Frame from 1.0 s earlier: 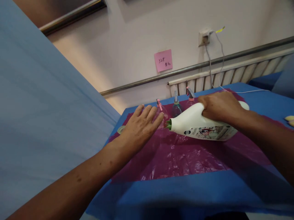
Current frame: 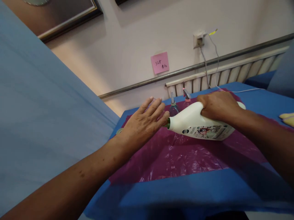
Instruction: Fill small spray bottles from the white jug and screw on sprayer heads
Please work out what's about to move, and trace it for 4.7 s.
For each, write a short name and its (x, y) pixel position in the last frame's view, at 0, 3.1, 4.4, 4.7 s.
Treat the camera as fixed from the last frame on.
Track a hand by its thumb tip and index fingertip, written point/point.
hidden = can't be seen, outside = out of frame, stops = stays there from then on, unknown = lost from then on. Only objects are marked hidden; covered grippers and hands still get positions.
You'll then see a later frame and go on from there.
white jug with green spout: (207, 123) (258, 118) stops
left hand: (153, 121)/(168, 116) (176, 147)/(167, 129) unknown
right hand: (202, 108)/(201, 107) (124, 165)/(124, 166) (158, 146)/(152, 147) (177, 131)/(172, 128)

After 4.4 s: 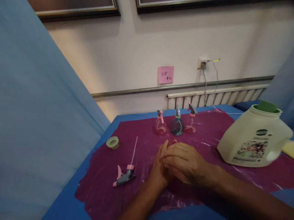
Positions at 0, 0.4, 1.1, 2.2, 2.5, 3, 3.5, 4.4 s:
right hand: (169, 165)/(163, 166) (191, 148)/(187, 144) (182, 148)/(181, 138) (183, 146)/(178, 140) (183, 146)/(178, 140) (188, 143)/(186, 142) (190, 147)/(196, 157) (189, 157)/(201, 168)

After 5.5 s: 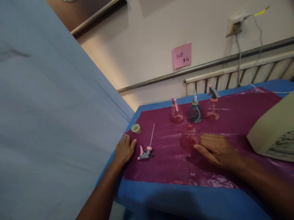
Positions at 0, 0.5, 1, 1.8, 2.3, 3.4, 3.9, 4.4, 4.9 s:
left hand: (135, 141)/(130, 136) (141, 139)/(138, 134) (141, 139)/(137, 133) (154, 151)/(152, 141) (159, 148)/(159, 136) (171, 152)/(171, 162) (184, 121)/(181, 134) (182, 128)/(184, 146) (184, 125)/(190, 149)
right hand: (196, 145)/(208, 155) (194, 146)/(206, 155) (192, 149)/(203, 157) (191, 149)/(202, 156) (188, 139)/(191, 118) (199, 127)/(198, 117) (207, 124)/(205, 114) (202, 127)/(218, 140) (208, 118)/(215, 142)

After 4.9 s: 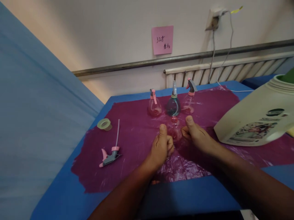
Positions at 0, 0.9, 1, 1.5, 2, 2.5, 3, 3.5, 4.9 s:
white jug with green spout: (258, 115) (258, 115) (258, 115) (258, 115) (258, 115) (259, 117) (257, 115) (250, 112) (236, 119)
clear pink bottle without sprayer: (174, 130) (174, 130) (174, 130) (174, 130) (172, 132) (173, 133) (171, 132) (171, 133) (166, 134)
left hand: (162, 124)/(167, 149) (159, 121)/(162, 143) (158, 122)/(161, 143) (179, 135)/(166, 117) (178, 136)/(167, 119) (178, 137)/(170, 122) (176, 136)/(170, 120) (176, 137)/(170, 123) (174, 138)/(170, 121)
right hand: (187, 116)/(191, 140) (185, 119)/(189, 141) (184, 119)/(189, 141) (221, 126)/(224, 131) (271, 123)/(291, 121) (267, 125)/(272, 123) (275, 116)/(271, 115) (274, 99)/(273, 97) (248, 95)/(251, 96)

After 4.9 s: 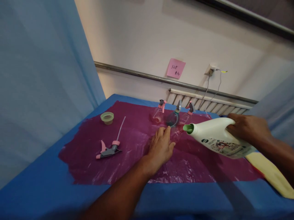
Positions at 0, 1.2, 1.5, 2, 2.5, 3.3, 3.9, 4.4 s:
white jug with green spout: (221, 137) (224, 134) stops

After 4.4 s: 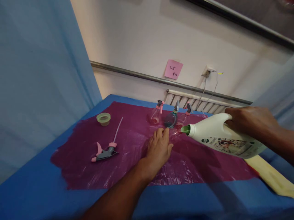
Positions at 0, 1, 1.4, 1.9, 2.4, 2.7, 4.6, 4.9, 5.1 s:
white jug with green spout: (224, 135) (224, 135) (224, 135) (223, 134) (221, 135) (216, 133) (207, 146) stops
clear pink bottle without sprayer: (173, 136) (172, 136) (172, 136) (173, 136) (172, 136) (171, 136) hidden (166, 142) (166, 142)
pink and grey sprayer head with tube: (105, 154) (105, 154) (105, 154) (105, 154) (105, 154) (105, 154) (105, 154) (101, 163) (101, 160)
right hand: (228, 119)/(231, 121) (228, 119)/(230, 120) (227, 119)/(230, 121) (227, 119)/(229, 120) (226, 120)/(227, 122) (224, 122)/(223, 122) (125, 165)/(116, 166) (107, 155)/(102, 160) (107, 155)/(104, 159)

